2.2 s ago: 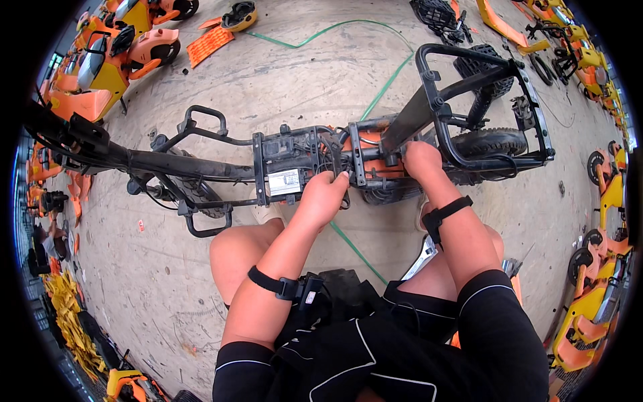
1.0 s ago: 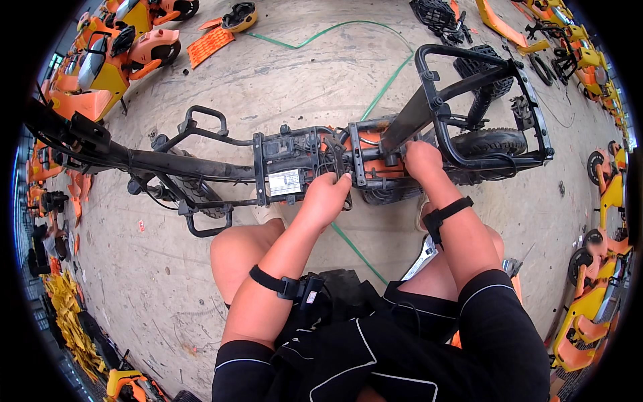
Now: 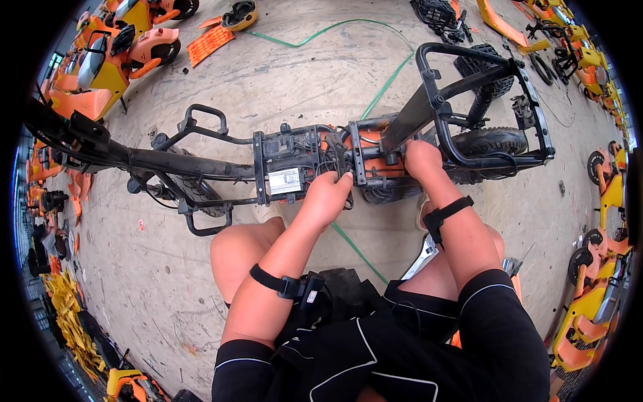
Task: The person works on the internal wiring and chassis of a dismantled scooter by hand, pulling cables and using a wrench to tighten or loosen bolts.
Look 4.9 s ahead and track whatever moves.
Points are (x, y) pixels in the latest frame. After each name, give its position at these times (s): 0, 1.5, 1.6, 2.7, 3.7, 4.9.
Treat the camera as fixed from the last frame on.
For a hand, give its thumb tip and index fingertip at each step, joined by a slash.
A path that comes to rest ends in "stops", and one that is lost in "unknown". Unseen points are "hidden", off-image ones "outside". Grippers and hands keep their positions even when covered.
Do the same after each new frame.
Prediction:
dark metal wrench: (341, 162) (343, 163) (343, 163) (341, 162) (405, 194) hidden
left hand: (348, 175)/(349, 191) (350, 176)/(344, 194) (350, 176)/(344, 194) (348, 177)/(348, 191) (399, 208)/(391, 216) (393, 208)/(385, 208)
right hand: (408, 154)/(411, 151) (410, 154)/(411, 150) (409, 154)/(412, 150) (425, 114)/(422, 121) (452, 106)/(448, 109) (436, 106)/(428, 105)

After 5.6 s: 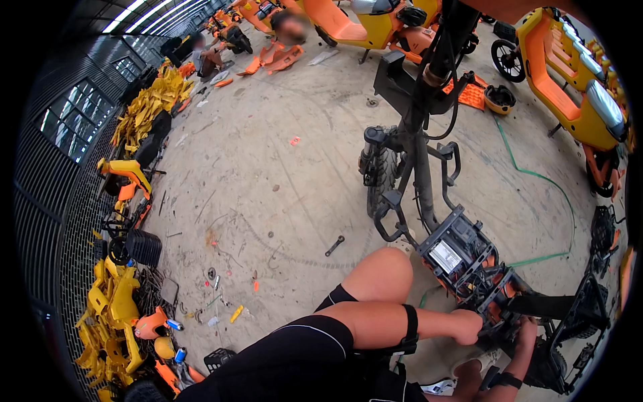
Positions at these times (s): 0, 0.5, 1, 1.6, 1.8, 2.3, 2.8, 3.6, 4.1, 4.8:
dark metal wrench: hidden (494, 332) (495, 333) (502, 334) (505, 341) (505, 335) (505, 332) (504, 328) (503, 339) (503, 341)
left hand: (472, 339)/(466, 335) (477, 338)/(471, 336) (480, 345)/(473, 343) (497, 343)/(481, 344) (494, 349)/(476, 350) (490, 345)/(484, 338) (492, 343)/(486, 337) (493, 336)/(485, 338) (489, 346)/(487, 351) (489, 351)/(487, 352)
right hand: (523, 317)/(521, 316) (512, 314)/(500, 329) (503, 318)/(501, 321) (515, 318)/(522, 316) (523, 319)/(529, 320) (531, 309)/(521, 319) (531, 307)/(521, 314) (536, 301)/(530, 303) (528, 305)/(528, 304) (528, 307)/(527, 307)

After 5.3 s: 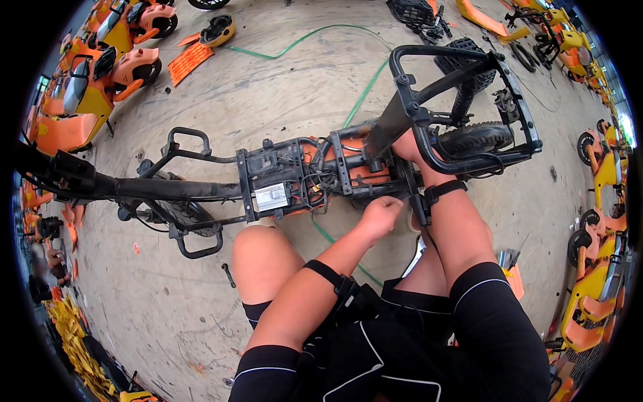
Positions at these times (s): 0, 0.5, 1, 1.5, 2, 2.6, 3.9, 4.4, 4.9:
dark metal wrench: (410, 182) (413, 192) (413, 185) (413, 177) (413, 171) (391, 174) (383, 163) stops
left hand: (401, 202)/(402, 208) (412, 204)/(414, 207) (404, 210)/(406, 211) (387, 211)/(389, 211) (388, 202)/(383, 207) (388, 189)/(382, 201) (369, 178)/(372, 189) (373, 183)/(378, 192) (372, 182)/(367, 183)
right hand: (390, 135)/(390, 133) (395, 144)/(394, 135) (398, 147)/(398, 139) (401, 147)/(399, 134) (411, 131)/(410, 141) (393, 141)/(389, 147) (396, 132)/(402, 152) stops

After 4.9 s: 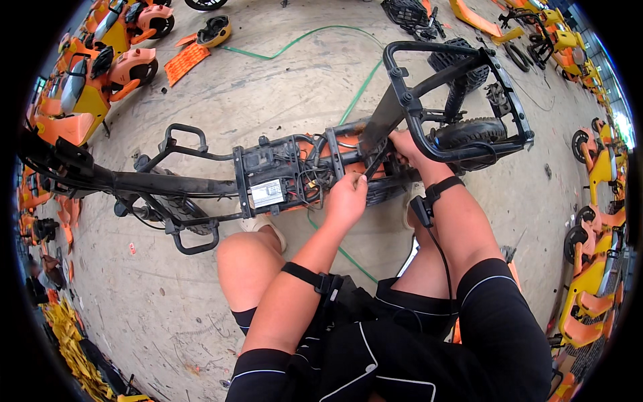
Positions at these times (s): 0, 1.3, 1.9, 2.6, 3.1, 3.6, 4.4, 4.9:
dark metal wrench: (377, 161) (397, 168) (397, 168) (397, 168) (397, 168) (397, 168) (397, 168) (378, 173)
left hand: (363, 177)/(359, 179) (354, 185)/(353, 183) (351, 192)/(350, 188) (351, 193)/(350, 189) (349, 192)/(348, 187) (345, 190)/(346, 186) (356, 186)/(352, 187) (373, 192)/(368, 204)
right hand: (385, 131)/(391, 146) (394, 149)/(388, 133) (391, 148)/(387, 131) (393, 146)/(389, 133) (399, 135)/(386, 130) (394, 134)/(387, 130) (391, 125)/(395, 128) (387, 137)/(388, 140)

